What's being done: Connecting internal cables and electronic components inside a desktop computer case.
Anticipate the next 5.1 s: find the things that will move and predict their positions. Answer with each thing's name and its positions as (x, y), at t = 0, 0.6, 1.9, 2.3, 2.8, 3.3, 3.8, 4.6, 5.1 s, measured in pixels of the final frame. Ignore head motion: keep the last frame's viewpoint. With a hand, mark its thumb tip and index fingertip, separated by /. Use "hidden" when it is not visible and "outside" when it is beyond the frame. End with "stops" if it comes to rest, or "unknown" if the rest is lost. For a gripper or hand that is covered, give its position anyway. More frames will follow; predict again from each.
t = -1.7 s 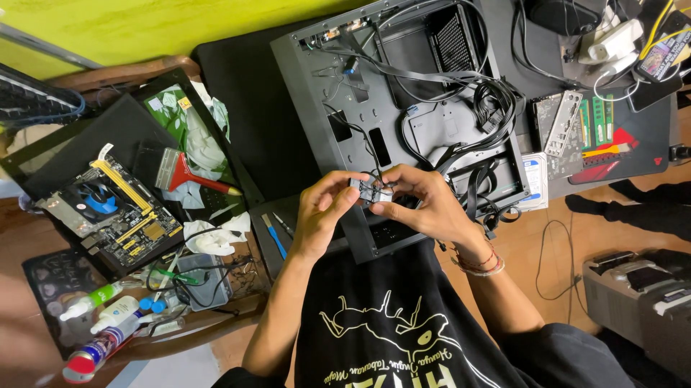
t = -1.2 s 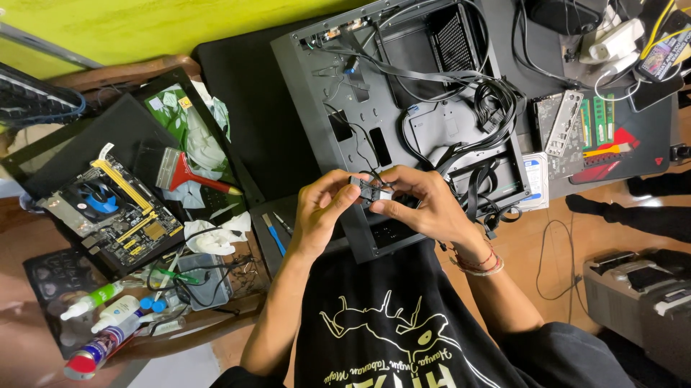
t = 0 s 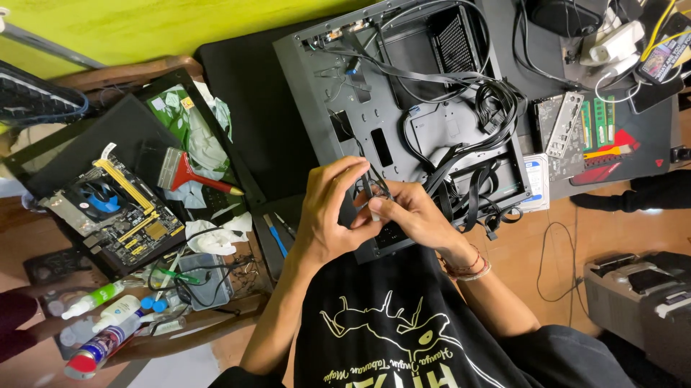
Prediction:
black and white Molex pass-through connector with thin wires: (368, 198) (369, 198) (383, 190) (383, 191) (384, 193) (385, 193) (385, 193) (378, 199) (372, 205)
black Molex power cable plug: (363, 181) (359, 184) (360, 193) (360, 197) (360, 200) (360, 201) (362, 202) (364, 181) (365, 185)
left hand: (379, 207)/(367, 163) (378, 202)/(355, 170) (373, 200)/(364, 185) (376, 204)/(371, 188) (376, 205)/(373, 189) (377, 206)/(373, 192) (378, 205)/(376, 193) (386, 215)/(365, 165) (387, 217)/(364, 162)
right hand: (364, 198)/(363, 216) (366, 200)/(360, 211) (382, 199)/(372, 191) (376, 201)/(370, 196) (376, 202)/(373, 203) (378, 199)/(373, 203) (377, 199)/(374, 203) (380, 192)/(377, 214) (373, 197)/(379, 225)

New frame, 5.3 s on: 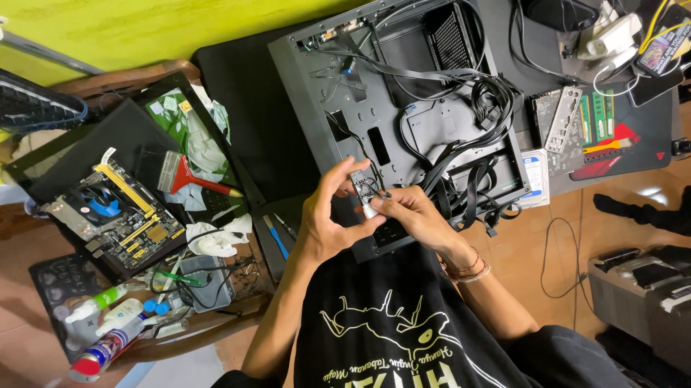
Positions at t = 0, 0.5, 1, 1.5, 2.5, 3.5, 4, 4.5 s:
black and white Molex pass-through connector with thin wires: (367, 205) (364, 209) (364, 214) (367, 204) (381, 196) (373, 192) (377, 192) (372, 187)
black Molex power cable plug: (360, 183) (357, 187) (354, 193) (359, 185) (364, 185) (367, 174) (371, 174) (366, 168)
left hand: (383, 217)/(353, 158) (380, 218)/(354, 172) (369, 218)/(353, 179) (380, 216)/(349, 168) (390, 234)/(358, 165) (376, 213)/(359, 164) (384, 210)/(367, 166) (374, 205)/(358, 158)
right hand: (366, 194)/(373, 224) (364, 201)/(369, 228) (367, 208)/(358, 214) (362, 225)/(353, 163) (373, 202)/(358, 172) (377, 211)/(368, 162) (379, 208)/(371, 160) (367, 205)/(365, 154)

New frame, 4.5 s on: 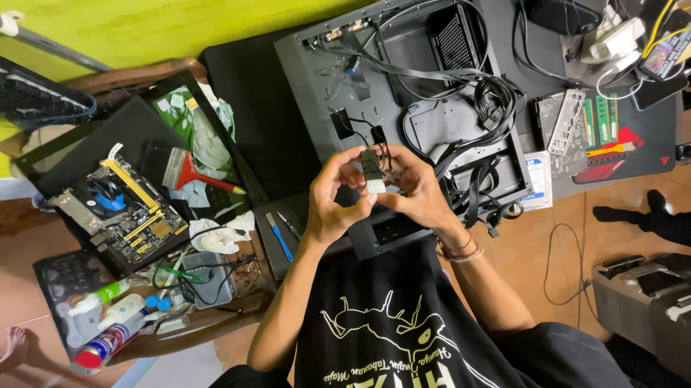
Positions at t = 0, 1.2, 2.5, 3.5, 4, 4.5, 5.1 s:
black and white Molex pass-through connector with thin wires: (375, 180) (364, 184) (380, 209) (388, 215) (367, 215) (350, 204) (357, 207)
black Molex power cable plug: (369, 161) (400, 176) (406, 199) (405, 210) (395, 211) (391, 206) (387, 206)
left hand: (377, 198)/(362, 151) (368, 194)/(366, 163) (386, 216)/(373, 196) (395, 228)/(388, 197) (382, 221)/(380, 201) (361, 212)/(357, 193) (363, 216)/(361, 192)
right hand: (370, 197)/(369, 147) (398, 178)/(396, 162) (400, 205)/(395, 191) (390, 216)/(385, 212) (396, 216)/(377, 204) (396, 211)/(379, 197) (394, 216)/(376, 195)

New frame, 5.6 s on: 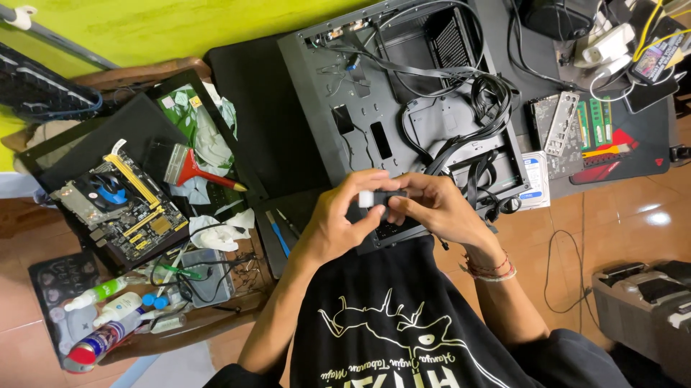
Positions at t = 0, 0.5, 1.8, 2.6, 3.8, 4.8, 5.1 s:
black and white Molex pass-through connector with thin wires: (371, 198) (395, 180) (382, 167) (378, 169) (376, 174) (384, 170) (395, 157)
black Molex power cable plug: (395, 197) (411, 177) (399, 168) (398, 168) (395, 173) (400, 168) hidden
left hand: (384, 208)/(388, 174) (352, 156)/(367, 171) (381, 175)/(370, 155) (383, 179)/(380, 159) (381, 184)/(383, 165) (340, 141)/(350, 159) (380, 150)/(393, 138)
right hand: (390, 204)/(379, 193) (405, 179)/(397, 173) (392, 171)/(390, 166) (392, 170)/(385, 164) (392, 175)/(383, 171) (400, 169)/(390, 167) (410, 146)/(397, 157)

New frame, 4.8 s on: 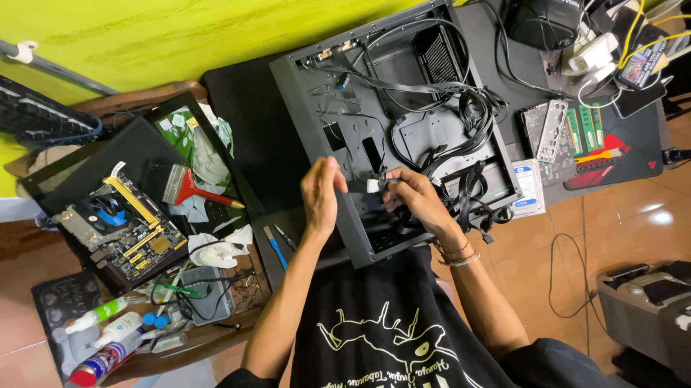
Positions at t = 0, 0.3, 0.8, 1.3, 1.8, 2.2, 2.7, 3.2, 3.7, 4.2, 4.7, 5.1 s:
black and white Molex pass-through connector with thin wires: (376, 185) (386, 172) (384, 148) (385, 151) (380, 156) (366, 144) (365, 143) (367, 157) (368, 159) (371, 170) (370, 166) (358, 150)
black Molex power cable plug: (392, 183) hidden hidden hidden (399, 155) (376, 165) (370, 158) (368, 174) (370, 177) (374, 183) (371, 180) (371, 161)
left hand: (331, 161)/(342, 177) (364, 174)/(377, 161) (381, 206)/(384, 180) (422, 236)/(424, 198) (386, 155)/(385, 149) (364, 150)/(352, 139) (375, 174)/(357, 132) (371, 187)/(364, 143) (371, 189)/(365, 148) (373, 196)/(366, 164) (370, 191)/(365, 156) (369, 180)/(348, 146)
right hand: (391, 184)/(382, 182) (400, 162)/(388, 173) (400, 138)/(393, 147) (399, 145)/(394, 149) (396, 155)/(388, 144) (381, 161)/(401, 136) (369, 162)/(376, 153) (372, 190)/(368, 147) (372, 195)/(370, 153) (378, 196)/(379, 165) (373, 194)/(379, 159) (372, 173)/(369, 152)

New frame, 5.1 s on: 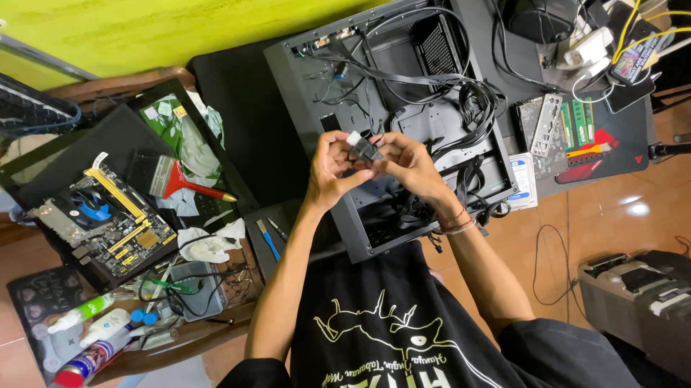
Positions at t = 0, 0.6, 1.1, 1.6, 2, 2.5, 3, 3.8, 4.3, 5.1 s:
black and white Molex pass-through connector with thin wires: (358, 142) (366, 155) (369, 140) (366, 140) (370, 154) (376, 151) (369, 156) (363, 154) stops
black Molex power cable plug: (373, 154) (390, 156) (407, 142) (409, 136) (401, 140) (399, 143) (400, 148) (392, 149) (387, 169) (387, 153)
left hand: (370, 173)/(348, 138) (373, 169)/(365, 141) (374, 154)/(365, 126) (357, 143)/(368, 119) (360, 152)/(361, 146) (369, 145)/(365, 148) (361, 145)/(371, 141) (377, 162)/(372, 141) (377, 161)/(370, 146) (371, 155)/(372, 150)
right hand: (374, 166)/(370, 144) (385, 169)/(379, 144) (403, 152)/(400, 133) (417, 144)/(412, 145) (412, 141)/(403, 149) (410, 146)/(397, 155) (414, 152)/(403, 159) (404, 157)/(397, 160) (385, 169)/(390, 183) (395, 153)/(392, 182)

